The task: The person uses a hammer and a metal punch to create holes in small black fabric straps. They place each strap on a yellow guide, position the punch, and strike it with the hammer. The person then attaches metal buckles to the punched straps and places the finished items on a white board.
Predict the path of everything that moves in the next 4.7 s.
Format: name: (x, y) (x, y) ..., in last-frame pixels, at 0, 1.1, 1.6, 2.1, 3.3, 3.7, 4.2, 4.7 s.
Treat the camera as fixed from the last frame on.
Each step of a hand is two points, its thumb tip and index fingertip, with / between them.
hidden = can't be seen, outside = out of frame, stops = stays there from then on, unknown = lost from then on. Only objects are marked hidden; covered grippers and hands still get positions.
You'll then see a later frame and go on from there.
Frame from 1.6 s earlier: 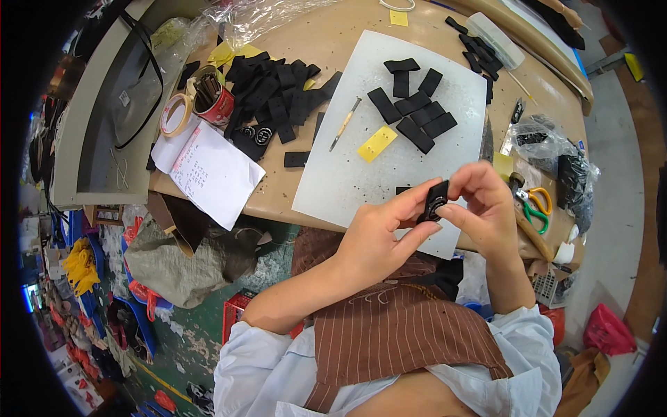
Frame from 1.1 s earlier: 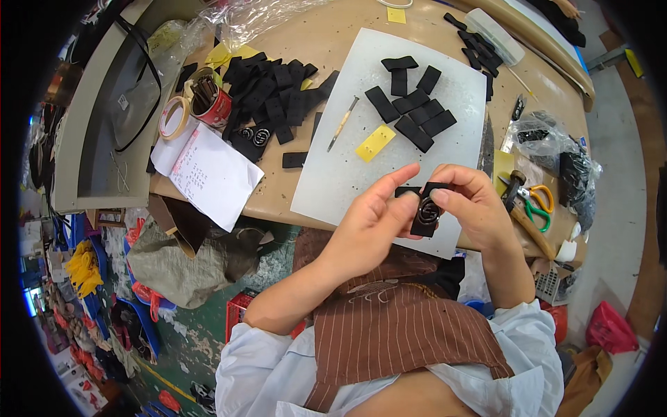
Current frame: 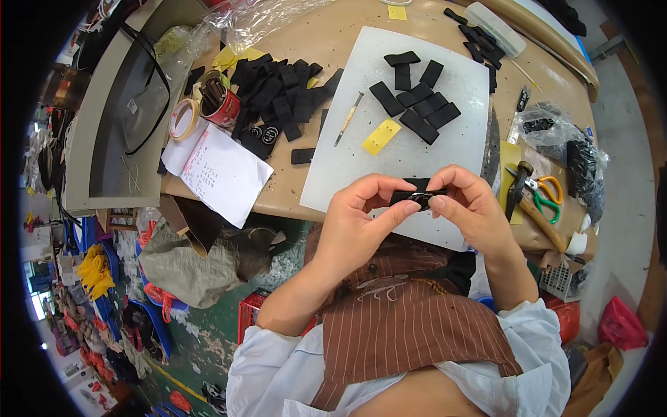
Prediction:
black strap with metal buckle: (419, 198) (426, 235) (354, 155) (263, 134) hidden hidden hidden hidden
black fabric strap: (419, 126) (419, 126) (419, 126) (419, 126) (447, 165) (416, 196) stops
left hand: (414, 210)/(410, 188) (417, 239)/(419, 219) (342, 155)/(340, 143) (417, 208)/(430, 193) (409, 220)/(415, 184) (399, 220)/(386, 156) (395, 212)/(391, 160) (396, 213)/(401, 201)
right hand: (432, 206)/(428, 190) (433, 243)/(441, 232) (440, 177)/(438, 148) (465, 131)/(454, 112) (462, 185)/(463, 162) (439, 211)/(433, 177) (434, 211)/(428, 177) (437, 205)/(435, 191)

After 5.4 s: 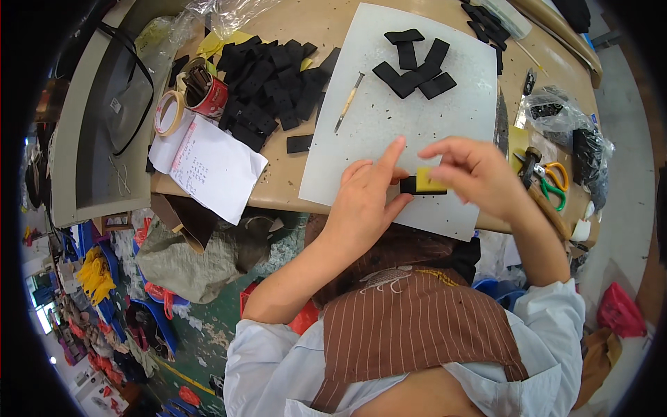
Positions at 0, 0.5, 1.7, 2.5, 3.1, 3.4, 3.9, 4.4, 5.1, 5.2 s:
yellow hole guide: (430, 179) (420, 188) (429, 188) (434, 191) stops
metal hole punch: (348, 102) (348, 102) (354, 90) (425, 158) (450, 166) (431, 162) (427, 161) (402, 163) (403, 162) (410, 164)
wooden-handled hammer: (540, 198) (540, 198) (540, 198) (539, 193) (650, 148) (600, 126) (535, 154) (494, 188) (584, 106) hidden
left hand: (406, 200)/(406, 148) (406, 200)/(398, 136) (361, 130)/(360, 95) (427, 168)/(422, 165) (441, 179)/(431, 172) (436, 175)/(420, 172) (432, 171)/(419, 169) (407, 170)/(405, 169) (413, 173)/(399, 169) (417, 175)/(404, 171)
right hand: (431, 165)/(434, 170) (417, 182)/(424, 179) (442, 199)/(443, 191) (518, 189)/(522, 171) (615, 154)/(600, 155) (599, 141)/(582, 137) (518, 180)/(532, 177) (488, 203)/(505, 196) (581, 132)/(560, 113) (632, 109)/(606, 95)

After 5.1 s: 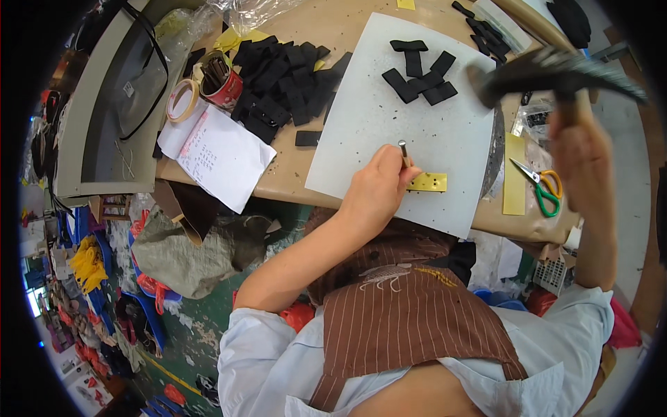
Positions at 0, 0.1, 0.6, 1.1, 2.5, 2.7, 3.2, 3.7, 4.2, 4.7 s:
yellow hole guide: (426, 182) (426, 182) (426, 182) (437, 175) (443, 131) stops
metal hole punch: (406, 160) (412, 162) (388, 138) (415, 179) (260, 134) (262, 135) (275, 123) hidden hidden hidden
wooden-handled hammer: (571, 107) (620, 92) (559, 163) (526, 182) stops
black fabric strap: hidden hidden (427, 189) (433, 172) hidden hidden hidden hidden hidden hidden
bunch of black fabric straps: (489, 39) (489, 39) (489, 39) (489, 39) (466, 25) (459, 37) (427, 56) (419, 77) stops
left hand: (415, 172)/(401, 167) (419, 173)/(406, 169) (404, 147)/(399, 150) (410, 191)/(421, 166) (279, 121)/(275, 141) (280, 121)/(277, 141) (290, 112)/(290, 128) (312, 100)/(310, 112) (319, 138)/(315, 156) (317, 135)/(297, 147)
right hand: (568, 131)/(551, 117) (617, 108)/(593, 99) (546, 175)/(546, 167) (437, 188)/(434, 168) (448, 41)/(443, 18) (456, 47)/(453, 38) (416, 62)/(409, 44) (457, 33)/(455, 33) (449, 18)/(450, 20) (467, 46)/(463, 40)

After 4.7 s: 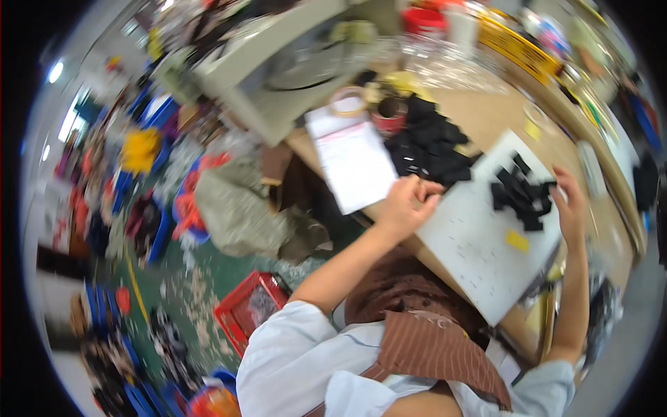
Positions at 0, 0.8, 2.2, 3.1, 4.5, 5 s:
yellow hole guide: (517, 241) (517, 241) (517, 241) (517, 241) (491, 264) (489, 265)
black fabric strap: hidden (516, 276) (494, 268) (490, 267) (485, 268) (484, 268)
left hand: (438, 199)/(422, 199) (477, 210)/(473, 198) (473, 269)/(467, 250) (469, 271)/(467, 259) stops
right hand: (559, 188)/(559, 182) (517, 289)/(523, 273) (498, 285)/(506, 266) (497, 286)/(513, 258) (491, 261)/(494, 265) (490, 261)/(492, 264)

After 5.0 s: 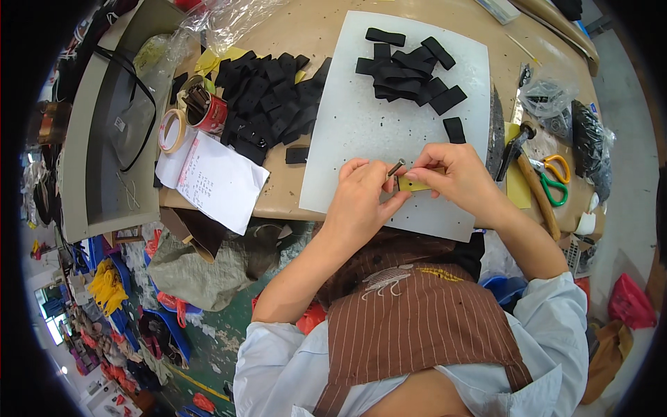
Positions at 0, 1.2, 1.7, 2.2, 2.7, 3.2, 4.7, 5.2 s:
yellow hole guide: (414, 183) (419, 182) (418, 181) (423, 179) (431, 179) stops
metal hole punch: (393, 171) (399, 180) (395, 174) (418, 149) (426, 154) (443, 164) (423, 167) (419, 168)
wooden-handled hammer: (532, 176) (532, 176) (532, 176) (532, 176) (528, 169) (548, 170) (625, 133) (649, 154)
left hand: (401, 196)/(384, 189) (401, 196)/(397, 179) (401, 196)/(394, 180) (413, 160)/(415, 157) (430, 167)/(422, 165) (438, 176)/(429, 168) (418, 176)/(409, 171) (420, 182)/(405, 178)
right hand: (414, 175)/(420, 174) (440, 189)/(435, 163) (439, 192)/(436, 165) (441, 192)/(434, 187) (527, 179)/(535, 162) (570, 183)/(559, 177) (564, 175)/(553, 156) (640, 113)/(615, 103)

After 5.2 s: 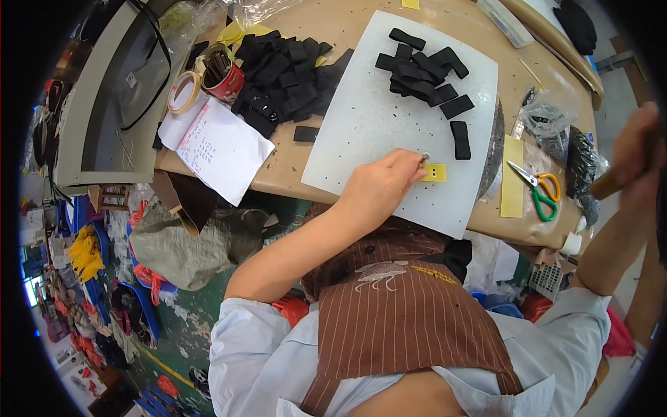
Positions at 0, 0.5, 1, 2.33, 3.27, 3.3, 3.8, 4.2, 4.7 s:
yellow hole guide: (430, 173) (430, 173) (419, 175) (425, 136) stops
metal hole punch: (422, 161) (378, 121) hidden (378, 135) (388, 168) (389, 167) (401, 168) (397, 169) (396, 164)
wooden-handled hammer: (636, 162) (545, 171) (528, 187) stops
black fabric strap: hidden (421, 177) (424, 166) (397, 119) stops
black fabric strap: (461, 140) (461, 140) (461, 140) (468, 134) (421, 180) stops
left hand: (421, 174)/(408, 169) (408, 142)/(393, 142) (410, 183)/(408, 162) (382, 155)/(380, 137) (399, 197)/(394, 170) (398, 196)/(386, 176) (400, 194)/(388, 182) stops
right hand: (629, 126)/(607, 118) (543, 174)/(545, 169) (439, 173)/(438, 161) (473, 153)/(474, 137) (435, 198)/(431, 159) (434, 198)/(429, 160) (439, 200)/(443, 155) (446, 188)/(444, 176) (436, 148)/(434, 141)

